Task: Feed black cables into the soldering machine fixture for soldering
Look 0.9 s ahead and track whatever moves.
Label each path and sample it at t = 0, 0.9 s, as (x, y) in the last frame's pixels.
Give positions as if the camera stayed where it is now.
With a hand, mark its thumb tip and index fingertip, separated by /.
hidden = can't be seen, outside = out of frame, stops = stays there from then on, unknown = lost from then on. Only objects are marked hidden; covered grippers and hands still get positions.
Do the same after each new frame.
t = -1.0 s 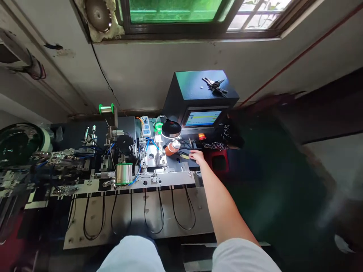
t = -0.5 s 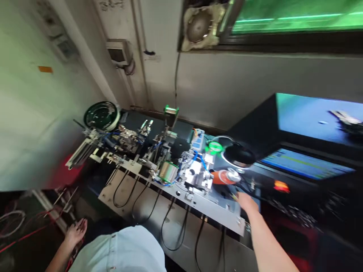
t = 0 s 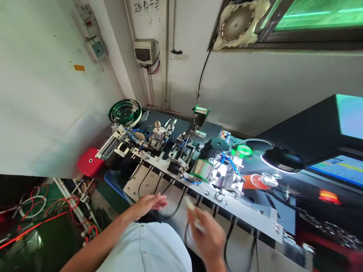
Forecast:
yellow utility knife: (209, 178) (128, 143)
left hand: (158, 194)/(162, 198) (132, 145)/(133, 143)

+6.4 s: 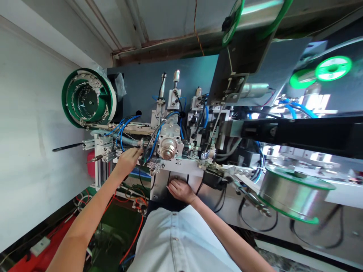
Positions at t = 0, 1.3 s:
right hand: (168, 186)/(170, 189) (163, 217)/(167, 217)

